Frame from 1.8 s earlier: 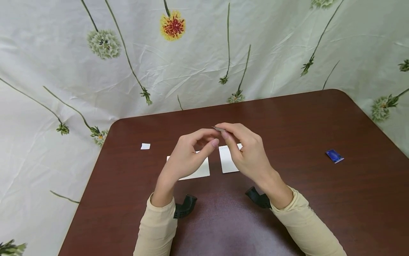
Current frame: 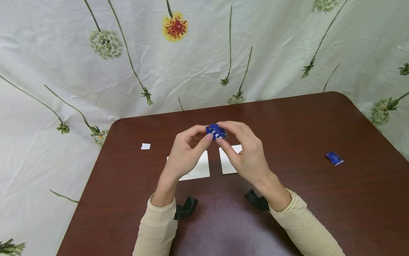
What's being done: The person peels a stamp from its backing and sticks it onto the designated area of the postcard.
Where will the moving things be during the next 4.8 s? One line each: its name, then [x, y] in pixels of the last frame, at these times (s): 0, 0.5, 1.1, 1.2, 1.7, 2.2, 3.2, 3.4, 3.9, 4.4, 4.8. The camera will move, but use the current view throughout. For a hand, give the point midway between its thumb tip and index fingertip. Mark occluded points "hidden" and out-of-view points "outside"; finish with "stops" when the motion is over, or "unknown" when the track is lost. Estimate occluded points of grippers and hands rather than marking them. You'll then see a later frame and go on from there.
left hand: [206, 135] [207, 138] [206, 137] [206, 136] [206, 135] [201, 126] [190, 141] [189, 148] [182, 158] [175, 168] [175, 169]

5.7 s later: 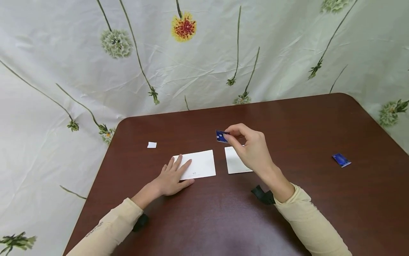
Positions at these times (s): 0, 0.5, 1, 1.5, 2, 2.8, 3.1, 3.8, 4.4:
blue stamp with white pattern: [222, 137] [217, 136] [210, 144] [207, 150] [206, 154] stops
right hand: [217, 135] [211, 135] [203, 142] [199, 148] [198, 150] [199, 150] [198, 150] [199, 144] [195, 143]

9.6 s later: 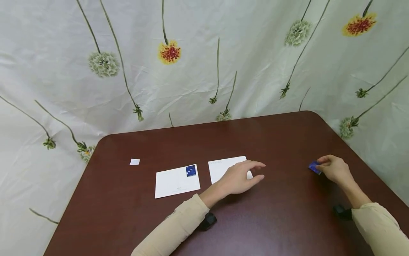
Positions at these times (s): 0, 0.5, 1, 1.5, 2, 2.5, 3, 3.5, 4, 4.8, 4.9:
blue stamp: [315, 168] [306, 152] [269, 143] [218, 148] [201, 155] stops
left hand: [255, 171] [240, 154] [217, 148] [193, 151] [190, 156] [189, 155] [191, 151] stops
right hand: [308, 164] [299, 148] [263, 139] [212, 146] [194, 152] [190, 159] [193, 153] stops

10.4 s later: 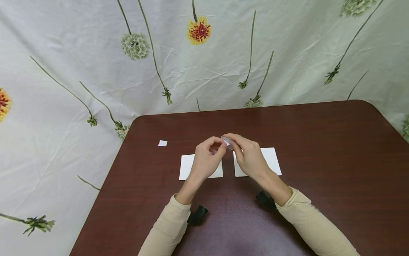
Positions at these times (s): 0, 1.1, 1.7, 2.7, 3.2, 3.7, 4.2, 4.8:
blue stamp: [228, 142] [229, 142] [229, 142] [237, 134] stops
white stamp backing paper: [227, 143] [228, 143] [229, 143] [228, 142] [216, 131] [193, 122] [175, 125] [169, 137]
left hand: [218, 145] [218, 146] [218, 147] [217, 146] [206, 139] [185, 130] [168, 130] [160, 140]
right hand: [219, 138] [221, 137] [221, 136] [231, 129] stops

